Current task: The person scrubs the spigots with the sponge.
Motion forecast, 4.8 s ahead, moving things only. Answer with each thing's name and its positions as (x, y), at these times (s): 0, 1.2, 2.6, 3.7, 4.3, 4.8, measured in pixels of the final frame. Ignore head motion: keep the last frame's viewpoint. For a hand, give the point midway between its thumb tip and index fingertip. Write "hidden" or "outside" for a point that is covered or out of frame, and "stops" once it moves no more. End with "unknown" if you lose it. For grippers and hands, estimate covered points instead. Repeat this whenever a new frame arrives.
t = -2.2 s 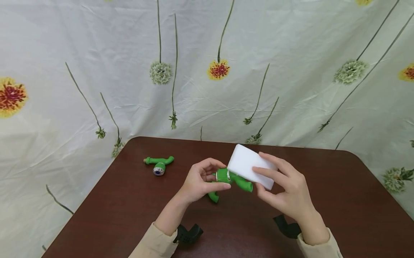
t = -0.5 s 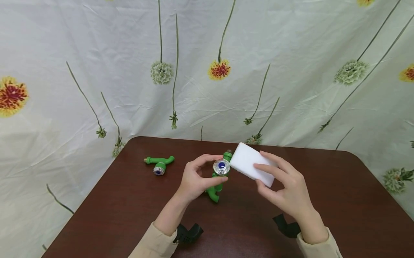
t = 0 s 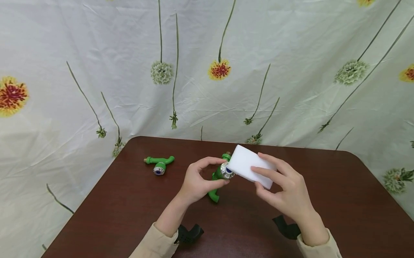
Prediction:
green spigot: (223, 171) (220, 165) (192, 162) (187, 164) (186, 160) (186, 160)
left hand: (219, 172) (212, 163) (178, 162) (177, 171) (178, 164) (189, 167)

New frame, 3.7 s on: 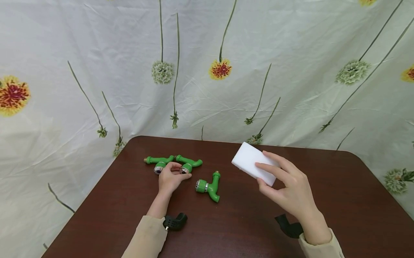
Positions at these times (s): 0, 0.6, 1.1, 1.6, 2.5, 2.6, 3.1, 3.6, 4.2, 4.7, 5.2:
white sponge: (254, 163) (255, 163) (255, 163) (254, 162) (255, 163) (255, 163) (251, 166) (245, 169) (254, 162) (265, 155) (259, 162)
green spigot: (211, 188) (211, 188) (211, 188) (211, 188) (217, 174) (218, 172) (229, 169) (229, 174) (235, 169) (234, 166) (230, 164)
left hand: (178, 170) (179, 164) (190, 167) (193, 181) (199, 173) (201, 171) (212, 169) (216, 172) (214, 170) (212, 168) (208, 165)
right hand: (251, 172) (252, 172) (252, 171) (252, 171) (251, 172) (251, 172) (246, 174) (241, 177) (250, 171) (259, 164) (255, 169)

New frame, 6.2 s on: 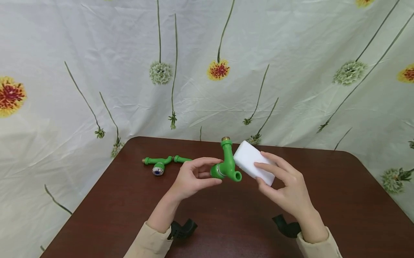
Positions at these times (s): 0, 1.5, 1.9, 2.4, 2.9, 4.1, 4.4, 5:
white sponge: (254, 163) (256, 158) (256, 158) (256, 158) (260, 156) (251, 163) (253, 160) (247, 166)
green spigot: (226, 167) (232, 173) (231, 172) (230, 170) (230, 170) (224, 170) (225, 172) (225, 176)
left hand: (212, 172) (217, 178) (216, 177) (215, 175) (213, 173) (211, 169) (215, 173) (220, 176)

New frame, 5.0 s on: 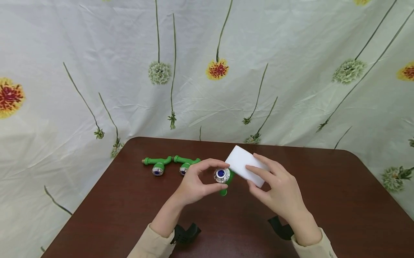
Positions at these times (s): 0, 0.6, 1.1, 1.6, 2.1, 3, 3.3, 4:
white sponge: (246, 166) (249, 165) (242, 169) (243, 169) (240, 171) (247, 167) (245, 169) (251, 163)
green spigot: (224, 176) (221, 174) (219, 172) (218, 171) (217, 169) (218, 171) (218, 172) (214, 168)
left hand: (219, 176) (216, 173) (217, 170) (217, 170) (215, 167) (214, 166) (214, 173) (207, 168)

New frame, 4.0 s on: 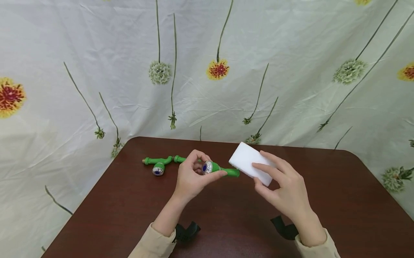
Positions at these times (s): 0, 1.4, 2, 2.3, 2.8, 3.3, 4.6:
white sponge: (252, 163) (253, 160) (245, 165) (250, 161) (245, 166) (243, 168) (254, 162)
green spigot: (214, 168) (226, 169) (224, 166) (225, 163) (221, 157) (219, 156) (205, 156)
left hand: (208, 168) (210, 167) (207, 164) (206, 161) (202, 158) (203, 160) (191, 156)

